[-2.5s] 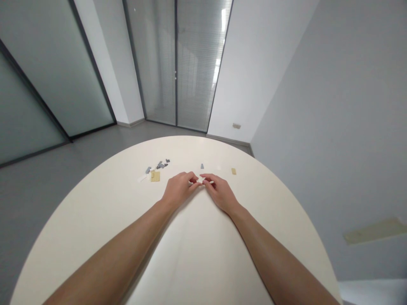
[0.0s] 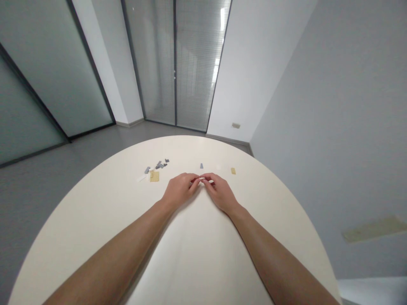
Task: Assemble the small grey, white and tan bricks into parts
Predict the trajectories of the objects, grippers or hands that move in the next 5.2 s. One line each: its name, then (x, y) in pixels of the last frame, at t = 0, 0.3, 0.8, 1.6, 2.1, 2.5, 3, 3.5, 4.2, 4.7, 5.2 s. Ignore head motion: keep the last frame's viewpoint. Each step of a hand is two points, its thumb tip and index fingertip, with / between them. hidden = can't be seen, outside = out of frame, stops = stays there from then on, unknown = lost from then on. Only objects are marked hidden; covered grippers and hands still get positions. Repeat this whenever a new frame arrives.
small white brick: (202, 179) (201, 179) (202, 179) (200, 179) (200, 179) (201, 179) (200, 179) (201, 179) (224, 171) (225, 169) hidden
left hand: (199, 180)/(201, 181) (198, 180)/(198, 183) (197, 183)/(201, 178) (197, 182)/(199, 178) (197, 182)/(199, 179) (197, 182)/(199, 178) (195, 181)/(197, 179) (196, 180)/(198, 182) (200, 187)/(202, 189) stops
right hand: (204, 180)/(199, 179) (203, 181)/(200, 179) (205, 179)/(203, 178) (205, 182)/(200, 177) (200, 182)/(199, 179) (204, 181)/(201, 177) (203, 182)/(200, 178) (201, 180)/(200, 181) (221, 170)/(218, 169) (225, 170)/(221, 167) (220, 168)/(217, 167)

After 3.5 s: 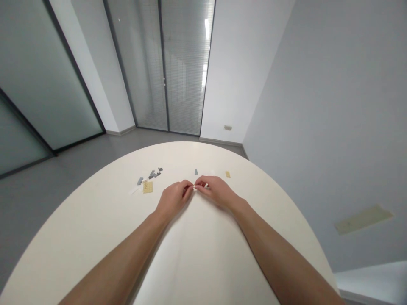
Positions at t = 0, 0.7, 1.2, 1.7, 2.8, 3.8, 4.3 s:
small white brick: (196, 186) (218, 175) (219, 173) hidden hidden hidden hidden
left hand: (191, 188)/(193, 189) (196, 195)/(198, 196) (196, 195)/(198, 197) (196, 195)/(198, 196) (196, 194)/(198, 196) (190, 190)/(192, 191) (180, 184)/(173, 181)
right hand: (196, 188)/(196, 188) (216, 175)/(212, 174) (219, 174)/(215, 172) (214, 173)/(211, 172) (213, 175)/(209, 173) (207, 191)/(205, 182) (206, 194)/(205, 185)

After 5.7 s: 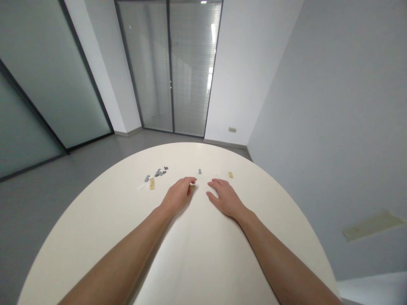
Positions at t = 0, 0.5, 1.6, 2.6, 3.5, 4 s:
flat tan brick: (192, 184) (200, 189) stops
left hand: (189, 188)/(195, 181) (196, 192)/(203, 187) (193, 190)/(198, 188) (195, 191)/(199, 189) (197, 190)/(197, 191) (195, 190)/(200, 187)

